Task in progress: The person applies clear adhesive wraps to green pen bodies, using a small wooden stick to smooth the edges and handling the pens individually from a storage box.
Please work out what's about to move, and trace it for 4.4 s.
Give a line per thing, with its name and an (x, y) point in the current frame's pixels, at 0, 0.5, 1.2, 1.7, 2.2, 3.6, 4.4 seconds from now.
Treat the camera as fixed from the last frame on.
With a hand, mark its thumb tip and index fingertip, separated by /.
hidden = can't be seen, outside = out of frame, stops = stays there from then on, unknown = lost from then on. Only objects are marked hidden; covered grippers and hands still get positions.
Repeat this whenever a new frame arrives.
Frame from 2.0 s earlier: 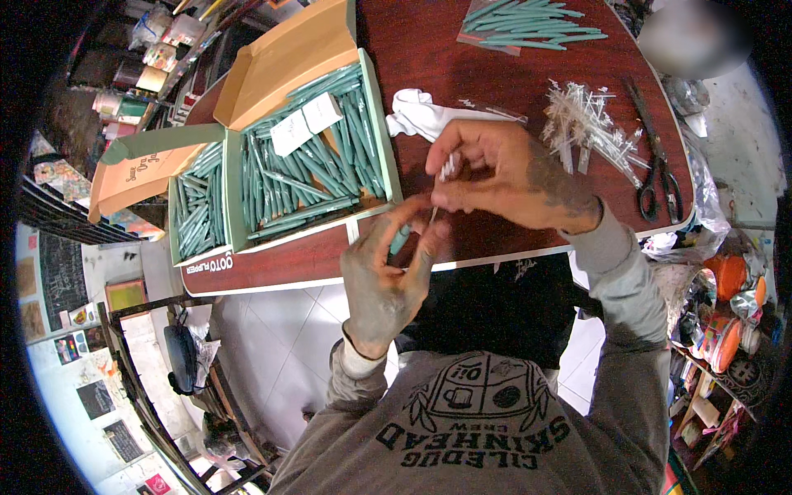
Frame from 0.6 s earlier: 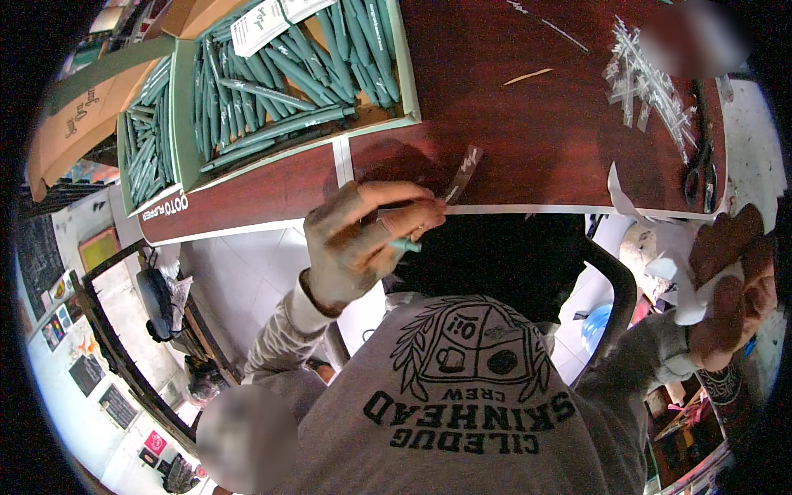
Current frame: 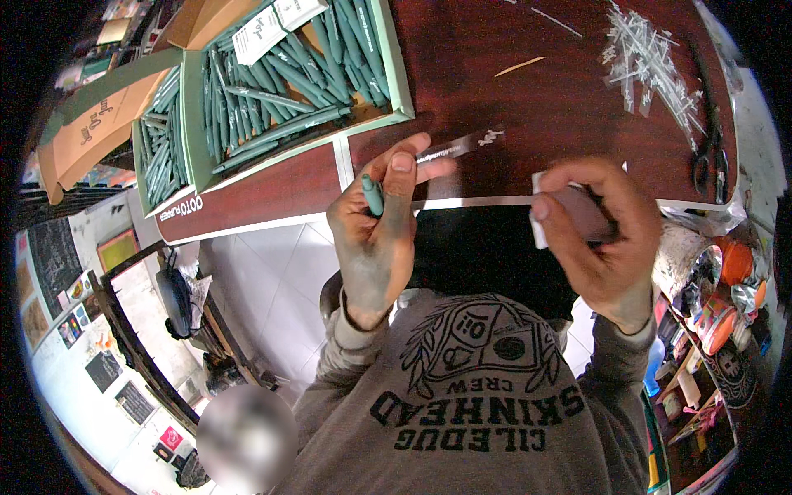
green pen: (371, 193) (404, 216) (411, 177) (427, 162) (434, 163) (432, 178) (433, 174)
white cloth: (541, 213) (529, 191) (516, 169) (532, 172) hidden (517, 193) (506, 141)
left hand: (408, 155)/(417, 147) (446, 187)/(435, 156) (425, 177)/(447, 141) (429, 181)/(446, 134) (438, 187)/(455, 121) (434, 205)/(460, 131) (436, 190)/(452, 93)
right hand: (546, 204)/(553, 186) (485, 164)/(476, 144) (494, 160)/(483, 138) (502, 153)/(484, 138) (487, 173)/(472, 165) (497, 176)/(482, 168) (500, 128)/(481, 108)

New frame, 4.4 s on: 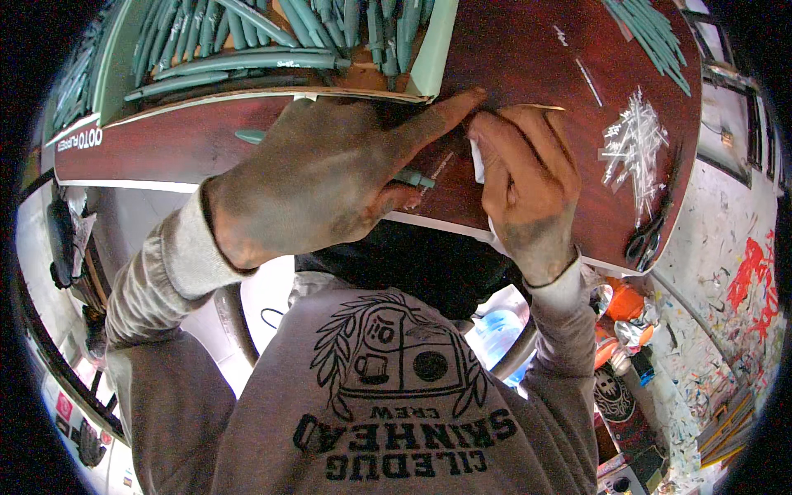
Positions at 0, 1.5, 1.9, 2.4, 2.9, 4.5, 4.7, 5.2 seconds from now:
green pen: (403, 177) (291, 196) (367, 284) (405, 352) (425, 388) (454, 398) (450, 397) (454, 412)
clear adhesive strip with white lettering: (442, 167) (416, 147) (451, 212) (498, 314) (508, 347) (515, 357) (513, 357) (528, 354)
white cloth: (479, 161) outside stops
left hand: (396, 194)/(465, 99) (384, 169)/(371, 138) (471, 244)/(469, 212) (469, 315)/(460, 319) (492, 339)/(472, 345) (512, 346)/(496, 350) (503, 346)/(494, 346) (513, 337)/(520, 331)
right hand: (486, 150)/(480, 124) (460, 176)/(479, 139) (502, 268)/(596, 282) (532, 344)/(525, 321) (538, 375)/(526, 353) (527, 374)/(539, 357) (524, 373)/(547, 357) (537, 351)/(576, 353)

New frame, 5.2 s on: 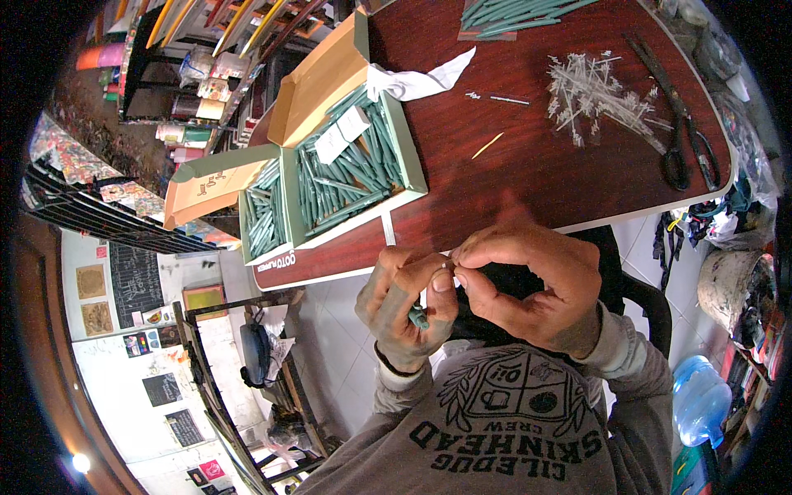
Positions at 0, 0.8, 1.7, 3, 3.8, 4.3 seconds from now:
green pen: (418, 317) (435, 317) (390, 297) (360, 309) stops
clear adhesive strip with white lettering: (450, 270) (462, 264) (450, 299) (421, 305) stops
small wooden stick: (488, 145) (488, 145) (488, 145) (420, 265) stops
left hand: (445, 265)/(441, 258) (458, 269)/(456, 257) (440, 265)/(441, 248) (408, 272)/(407, 262) stops
right hand: (476, 274)/(474, 254) (479, 272)/(483, 259) (503, 144)/(499, 129) (441, 279)/(431, 257) stops

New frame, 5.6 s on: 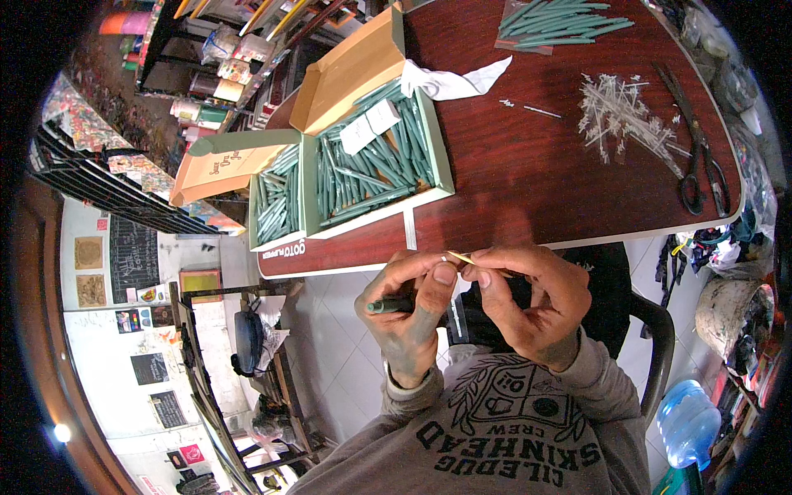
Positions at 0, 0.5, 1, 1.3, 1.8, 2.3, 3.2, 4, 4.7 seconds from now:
green pen: (390, 306) (391, 306) (401, 310) (403, 310) (402, 317) (403, 321) (391, 319) (394, 316) (373, 286)
clear adhesive strip with white lettering: (455, 301) (458, 297) (465, 290) (466, 292) (463, 296) (463, 295) (459, 309) (450, 298) (416, 235)
small wooden stick: (467, 260) (472, 257) (497, 242) (491, 245) (496, 250) (488, 251) (470, 254) (460, 252) (484, 132)
left hand: (444, 269)/(442, 256) (445, 269)/(442, 257) (460, 267)/(450, 249) (460, 268)/(451, 250) (454, 272)/(450, 253) (453, 274)/(446, 251) (444, 278)/(434, 246) (439, 283)/(441, 269) (405, 243)/(402, 223)
right hand: (487, 273)/(481, 257) (499, 265)/(488, 258) (486, 265)/(481, 249) (484, 265)/(476, 251) (479, 270)/(479, 255) (476, 266)/(473, 251) (460, 274)/(464, 258) (458, 264)/(457, 249) (486, 201)/(471, 149)

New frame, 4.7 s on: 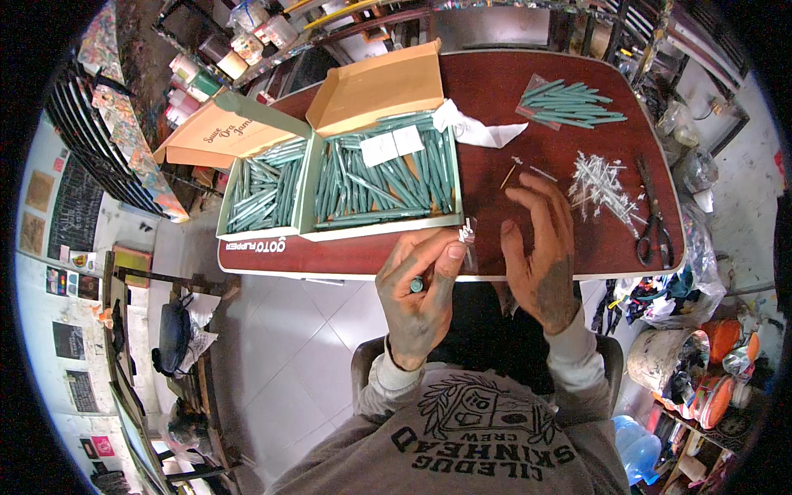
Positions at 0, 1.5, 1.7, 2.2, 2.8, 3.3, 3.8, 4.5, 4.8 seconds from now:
green pen: (417, 285) (464, 250) (477, 246) (465, 229) (486, 247) (470, 281) (461, 264) (450, 254) (439, 252)
clear adhesive strip with white lettering: (469, 245) (593, 206) (596, 202) (596, 224) (610, 273) (558, 329) (509, 294) (459, 255) (457, 257)
left hand: (460, 250)/(456, 234) (576, 232)/(563, 181) (577, 224)/(573, 190) (571, 209)/(566, 172) (467, 196)/(499, 175) (438, 242)/(472, 221) (416, 237)/(446, 208) (420, 232)/(462, 206) (389, 233)/(453, 231)
right hand: (513, 231)/(515, 190) (598, 223)/(605, 211) (604, 222)/(610, 203) (605, 214)/(610, 199) (624, 268)/(621, 258) (565, 327)/(561, 313) (515, 284)/(515, 272) (464, 266)/(468, 257) (458, 264)/(469, 256)

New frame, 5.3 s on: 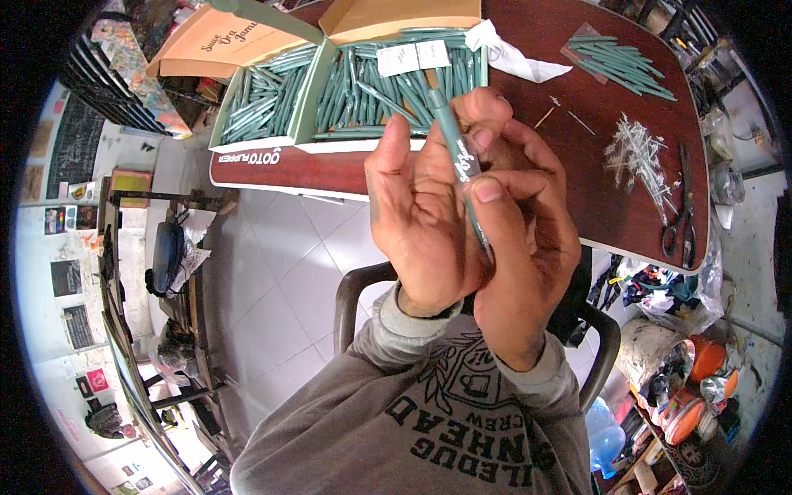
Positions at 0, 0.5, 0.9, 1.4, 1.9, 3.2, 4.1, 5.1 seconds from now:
green pen: (462, 163) (460, 159) (459, 163) (453, 166) (448, 163) (435, 157) (452, 160) (455, 157)
clear adhesive strip with white lettering: (473, 177) (469, 166) (468, 167) (462, 168) (456, 165) (454, 170) (459, 156) (460, 161)
left hand: (371, 136)/(493, 105) (374, 142)/(500, 93) (375, 148)/(495, 98) (419, 153)/(497, 109) (430, 161)/(476, 123) (386, 140)/(470, 90) (363, 129)/(508, 86) (422, 120)/(508, 98)
right hand: (479, 188)/(492, 181) (488, 182)/(483, 174) (484, 180)/(481, 178) (475, 183)/(471, 180) (469, 184)/(468, 181) (462, 202)/(480, 201) (461, 189)/(469, 176) (465, 185)/(474, 179)

